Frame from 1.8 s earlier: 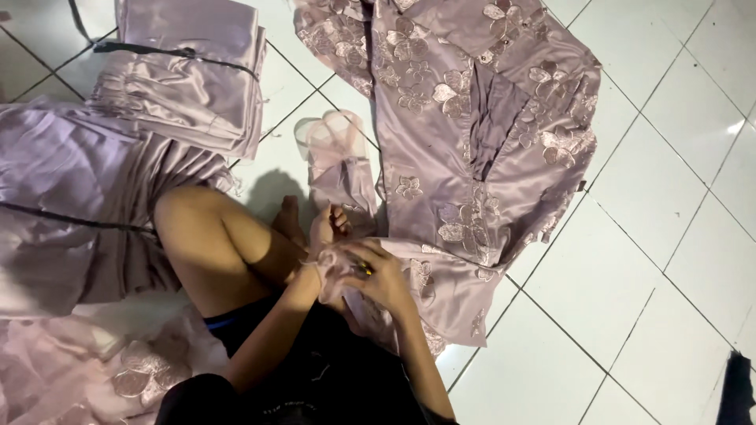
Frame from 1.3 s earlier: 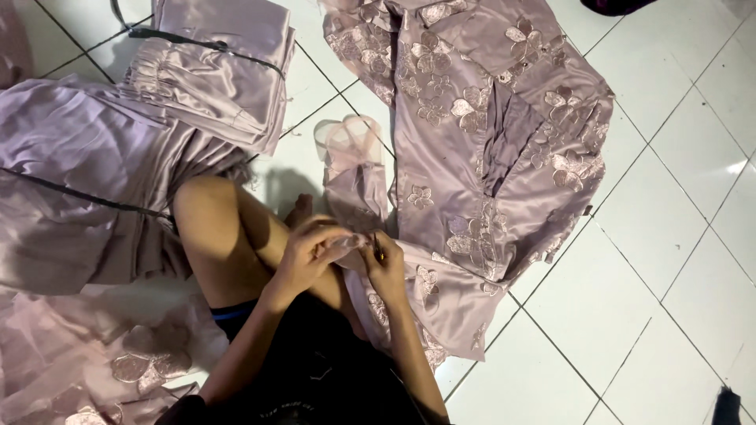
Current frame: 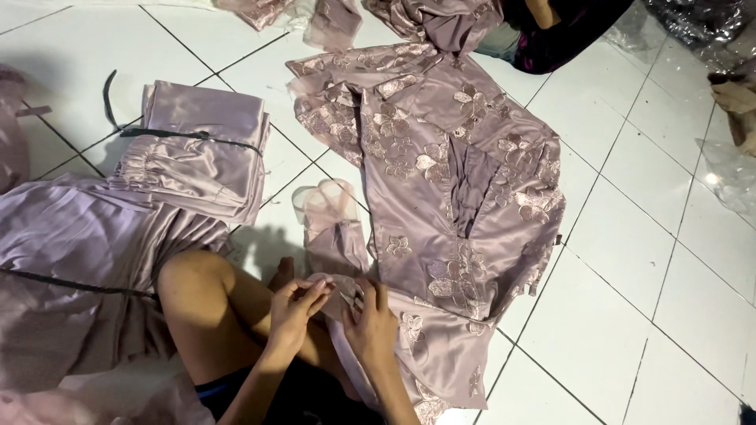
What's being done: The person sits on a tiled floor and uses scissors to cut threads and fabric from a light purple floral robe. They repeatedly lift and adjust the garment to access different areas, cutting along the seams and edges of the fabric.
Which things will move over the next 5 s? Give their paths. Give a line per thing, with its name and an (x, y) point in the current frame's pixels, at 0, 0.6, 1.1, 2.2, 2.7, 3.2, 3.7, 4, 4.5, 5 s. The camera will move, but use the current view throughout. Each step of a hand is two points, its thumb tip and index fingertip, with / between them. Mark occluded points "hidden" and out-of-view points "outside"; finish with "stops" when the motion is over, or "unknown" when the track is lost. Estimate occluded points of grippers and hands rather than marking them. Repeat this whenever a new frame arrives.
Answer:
light purple floral satin robe: (443, 248) (431, 249) (438, 250) (452, 263) (464, 261) (432, 317) (433, 318) (429, 320) (427, 310) (430, 314)
small thread scissors: (354, 300) (351, 294) (351, 292) (469, 416) outside outside outside outside (440, 333) (429, 355)
left hand: (321, 286)/(313, 292) (338, 275)/(342, 279) (333, 283)/(333, 288) (386, 336)/(373, 315) (369, 326)/(353, 328) outside (431, 296)/(430, 297) (432, 318)/(438, 303) (433, 325)/(438, 325) (429, 316)/(422, 319)
right hand: (348, 305)/(357, 283) (353, 304)/(361, 299) (351, 301)/(358, 296) (464, 404)/(467, 410) outside outside outside outside (446, 342)/(447, 317) (429, 368)/(434, 353)

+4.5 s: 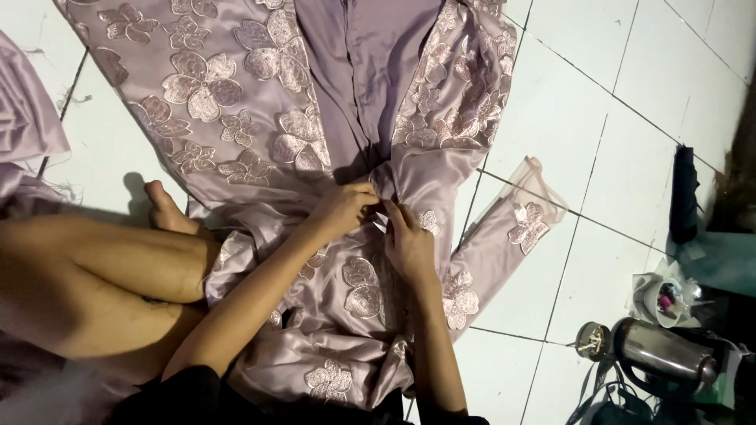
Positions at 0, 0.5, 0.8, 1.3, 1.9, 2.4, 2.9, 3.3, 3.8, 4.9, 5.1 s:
small thread scissors: (382, 223) (377, 245) (392, 236) (385, 214) (401, 231) (399, 234) (391, 229) (393, 225) (394, 223) (379, 228) (372, 198)
left hand: (373, 214)/(378, 211) (365, 205)/(359, 211) (380, 202)/(373, 203) (384, 194)/(381, 197) (379, 213)/(389, 206) (387, 207)/(380, 212) (394, 210)/(384, 213) (390, 199)/(381, 200) (376, 179)/(370, 181) (365, 176)/(362, 176) (364, 171)/(358, 173)
right hand: (391, 230)/(384, 203) (381, 258)/(382, 242) (380, 244)/(394, 236) (377, 222)/(387, 223) (397, 231)/(401, 232) (395, 237)/(400, 237) (384, 243)/(392, 231) (386, 242)/(396, 232) (381, 234)/(388, 226) (365, 242)/(375, 232) (367, 207)/(379, 199)

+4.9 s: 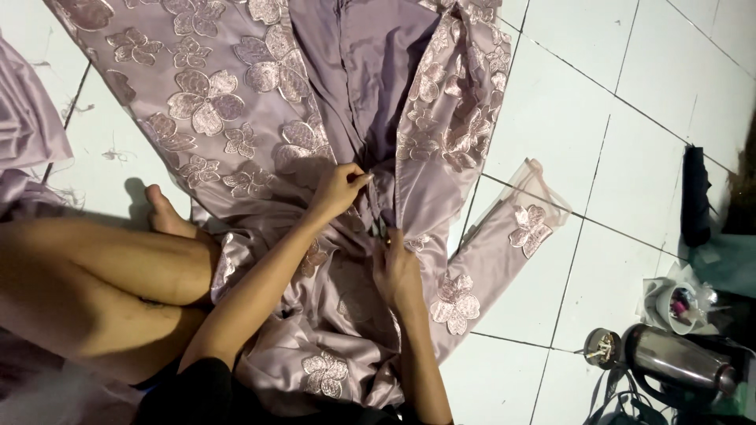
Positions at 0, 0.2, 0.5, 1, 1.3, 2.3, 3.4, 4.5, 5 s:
small thread scissors: (384, 233) (377, 202) (372, 192) (400, 217) (401, 233) (382, 222) (372, 197) (398, 204) (411, 236)
left hand: (370, 181)/(367, 181) (368, 177)/(363, 179) (366, 170)/(360, 173) (364, 212)/(360, 208) (375, 221)/(372, 208) (363, 183)/(365, 186) (364, 175)/(360, 175) (380, 208)/(372, 206) (370, 237)/(370, 217)
right hand: (370, 246)/(379, 237) (371, 212)/(383, 204) (370, 203)/(381, 200) (390, 224)/(404, 220) (391, 243)/(399, 240) (380, 233)/(390, 226) (367, 214)/(378, 204) (391, 217)/(396, 188) (399, 234)/(408, 221)

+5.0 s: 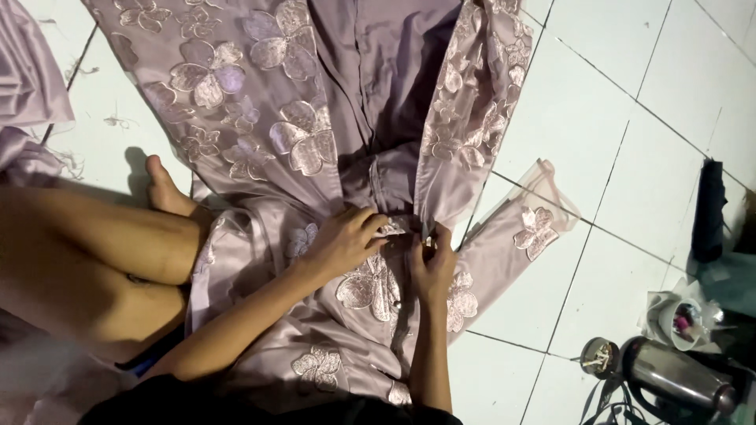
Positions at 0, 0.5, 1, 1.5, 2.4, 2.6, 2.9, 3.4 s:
light purple floral satin robe: (366, 218) (368, 228) (361, 234) (363, 232) (373, 232) (372, 231) (369, 235) (366, 232)
small thread scissors: (428, 242) (402, 255) (383, 265) (382, 253) (438, 255) (437, 254) (425, 259) (397, 255)
left hand: (385, 240)/(386, 220) (372, 250)/(373, 249) (367, 249)/(367, 246) (373, 252)/(371, 249) (384, 255)/(384, 249) (388, 258)/(390, 242) (393, 247)/(394, 244) (387, 243)/(388, 240)
right hand: (415, 239)/(425, 227) (392, 267)/(407, 250) (374, 273)/(386, 264) (376, 268)/(383, 251) (420, 248)/(423, 256) (419, 247)/(422, 256) (410, 248)/(415, 257) (391, 263)/(402, 255)

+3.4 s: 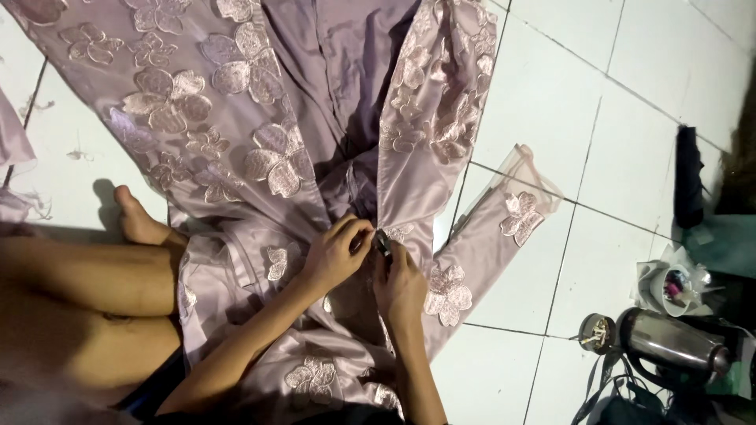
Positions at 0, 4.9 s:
light purple floral satin robe: (348, 224) (357, 195)
left hand: (371, 233)/(371, 230) (149, 235)/(174, 231)

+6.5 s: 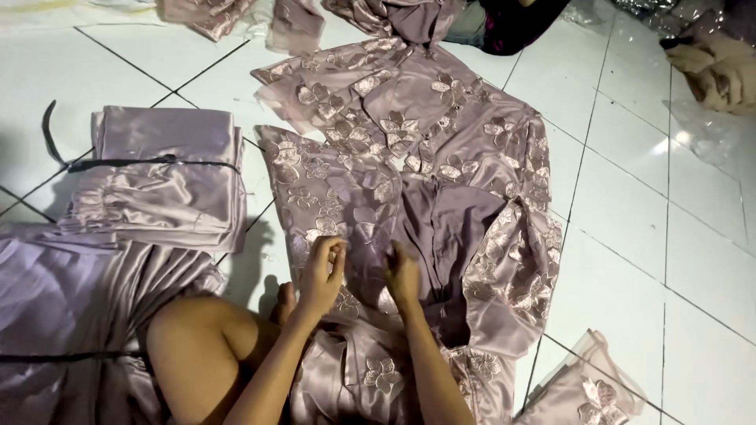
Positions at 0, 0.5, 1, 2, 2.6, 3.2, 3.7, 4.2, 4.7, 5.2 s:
light purple floral satin robe: (419, 331) (428, 324) (429, 329) (431, 324) (430, 320) (429, 323) (432, 317) (430, 322) (437, 322) (429, 316)
small thread scissors: (443, 373) (330, 361) (330, 362) (398, 281) (401, 280) (393, 282) (379, 281) (370, 281) (378, 277) (394, 274)
left hand: (346, 253)/(348, 245) (363, 300)/(366, 259) (351, 293)/(362, 266) (382, 282)/(376, 284) (382, 281)/(380, 270) (373, 271)/(369, 271) (360, 263)/(359, 261) (359, 262)/(356, 266) (365, 264)/(360, 267) (325, 239)/(324, 238)
right hand: (384, 256)/(390, 246) (334, 367)/(323, 347) (327, 375)/(318, 363) (378, 276)/(383, 255) (372, 281)/(379, 278) (369, 281)/(375, 277) (375, 290)/(384, 278) (368, 291)/(373, 280) (375, 282)/(381, 277) (380, 270)/(385, 266)

